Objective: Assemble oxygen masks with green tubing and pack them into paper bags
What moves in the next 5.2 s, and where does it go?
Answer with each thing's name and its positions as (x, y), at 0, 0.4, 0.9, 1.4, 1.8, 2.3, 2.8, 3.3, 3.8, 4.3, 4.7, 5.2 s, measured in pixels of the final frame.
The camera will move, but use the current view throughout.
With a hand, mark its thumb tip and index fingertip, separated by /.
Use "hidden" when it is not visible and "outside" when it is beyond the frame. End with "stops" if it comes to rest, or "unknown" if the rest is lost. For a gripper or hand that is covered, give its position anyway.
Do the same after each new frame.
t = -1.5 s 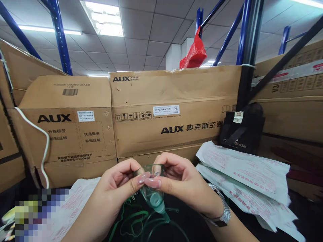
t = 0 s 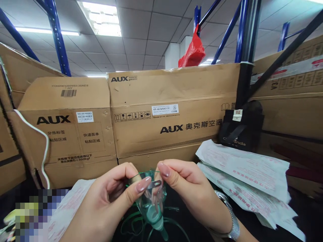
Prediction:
clear green oxygen mask: (151, 197) (150, 195) (151, 192) (149, 192) (150, 193) (160, 186) (159, 186) (161, 191) (161, 195) (160, 193) (142, 202) (153, 201)
left hand: (148, 179)/(140, 191) (146, 183)/(135, 194) (148, 176)/(142, 188) (147, 174)/(144, 181) (149, 179)/(144, 189) (136, 173)/(143, 167) (147, 172)/(145, 185) (147, 180)/(148, 195) (160, 183)/(157, 197) (157, 183)/(158, 194) (142, 190)/(143, 199) (146, 229)/(138, 232)
right hand: (157, 164)/(163, 190) (159, 160)/(159, 190) (155, 175)/(155, 186) (159, 164)/(156, 185) (152, 178)/(153, 180) (162, 170)/(166, 172) (162, 167)/(165, 174) (164, 174)/(167, 179) (157, 157)/(158, 178) (154, 162)/(159, 176) (154, 218)/(151, 179) (169, 216)/(165, 210)

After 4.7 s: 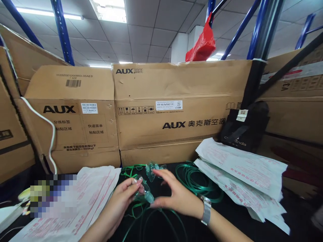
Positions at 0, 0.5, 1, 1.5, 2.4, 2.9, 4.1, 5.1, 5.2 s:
clear green oxygen mask: (143, 191) (152, 191) (155, 178) (154, 176) (154, 184) (154, 184) (155, 187) (153, 206) (153, 208)
coiled green tubing: (159, 225) (159, 225) (152, 220) (156, 220) (170, 225) stops
green elastic strap: hidden (132, 199) hidden hidden (145, 199) (162, 195) (210, 172) (181, 222) (180, 222)
left hand: (144, 180)/(144, 188) (145, 214)/(137, 216) (134, 202)/(136, 205) (143, 199)/(144, 201) (143, 212)/(147, 215) (146, 215)/(146, 223) (151, 178)/(154, 183) (150, 204)/(147, 206) (149, 202)/(148, 206)
right hand: (153, 205)/(152, 171) (167, 204)/(162, 200) (158, 191)/(161, 192) (158, 191)/(161, 196) (149, 204)/(147, 223) (174, 172)/(171, 178) (264, 152)/(265, 155) (165, 194)/(163, 203) (163, 196)/(165, 203)

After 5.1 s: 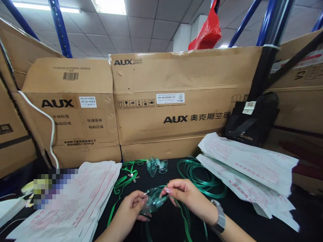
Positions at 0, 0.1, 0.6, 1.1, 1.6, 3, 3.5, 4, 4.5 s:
clear green oxygen mask: (154, 200) (153, 202) (157, 213) (159, 217) (160, 218) (165, 233) (159, 218) (158, 221) (161, 221)
green elastic strap: (183, 216) (181, 217) (175, 229) (178, 232) (187, 234) (172, 235) (174, 230) (183, 235) (177, 227)
left hand: (151, 198)/(148, 200) (149, 196)/(149, 200) (148, 209)/(157, 199) (147, 215)/(159, 203) (148, 214)/(159, 206) (156, 231)/(165, 229) (149, 215)/(158, 210) (150, 215)/(158, 210) (151, 218)/(160, 213)
right hand: (165, 188)/(164, 197) (164, 190)/(166, 198) (161, 207)/(167, 215) (158, 207)/(167, 217) (161, 195)/(171, 212) (161, 217)/(169, 215) (161, 195)/(169, 200) (162, 208)/(168, 220) (161, 197)/(169, 201)

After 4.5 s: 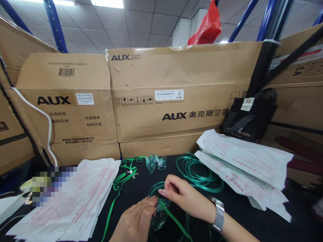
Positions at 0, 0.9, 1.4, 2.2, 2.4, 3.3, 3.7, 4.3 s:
clear green oxygen mask: (159, 215) (164, 228) (166, 224) (137, 189) (138, 185) stops
green elastic strap: (175, 220) (177, 232) (176, 217) (158, 203) (158, 203) (157, 198) (156, 189) (156, 202)
left hand: (150, 212)/(159, 208) (156, 222)/(163, 223) (155, 220)/(162, 226) (133, 182)/(133, 181) (133, 181)/(133, 182) (133, 177)/(132, 178) (137, 182)/(137, 182) (137, 185)/(136, 185)
right hand: (160, 192)/(168, 196) (160, 209)/(168, 215) (167, 176)/(172, 187) (160, 202)/(162, 194) (166, 210)/(169, 197) (159, 223)/(163, 217) (160, 186)/(168, 186) (163, 220)/(158, 199)

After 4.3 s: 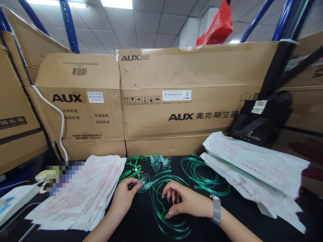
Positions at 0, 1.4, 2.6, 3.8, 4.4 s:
clear green oxygen mask: (143, 184) (156, 188) (157, 191) (158, 195) (158, 196)
green elastic strap: (161, 200) (158, 180) (159, 182) (177, 193) (178, 193)
left hand: (142, 183)/(142, 183) (152, 192)/(153, 188) (153, 193)/(155, 191) (160, 208)/(158, 211) (163, 214)/(156, 215)
right hand: (168, 219)/(163, 198) (163, 195)/(166, 189) (164, 194)/(167, 192) (164, 210)/(165, 221) (161, 230)/(160, 229)

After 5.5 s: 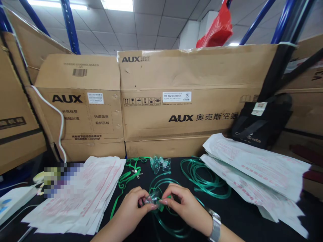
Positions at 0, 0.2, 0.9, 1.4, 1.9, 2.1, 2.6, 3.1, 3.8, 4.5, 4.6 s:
clear green oxygen mask: (154, 200) (156, 198) (158, 205) (157, 207) (157, 208) (157, 208) (160, 208) (165, 212) (160, 195) (174, 203) (175, 191)
green elastic strap: (167, 201) (161, 193) (161, 194) (160, 195) (159, 196) (159, 195) (161, 194) (174, 213) (162, 185) (183, 197) (184, 193)
left hand: (156, 204)/(152, 205) (155, 202)/(157, 204) (153, 197)/(156, 209) (153, 197)/(155, 210) (152, 196)/(154, 210) (153, 199)/(155, 212) (156, 202)/(155, 216) (160, 211)/(157, 216) (166, 214)/(166, 218) (153, 185)/(148, 191) (157, 188)/(150, 188)
right hand: (162, 200)/(164, 202) (162, 203)/(161, 207) (163, 203)/(160, 207) (163, 205)/(160, 210) (163, 204)/(160, 210) (163, 204)/(162, 211) (167, 205)/(159, 207) (160, 203)/(162, 206) (166, 194)/(166, 199) (177, 171)/(178, 177) (178, 170)/(176, 173)

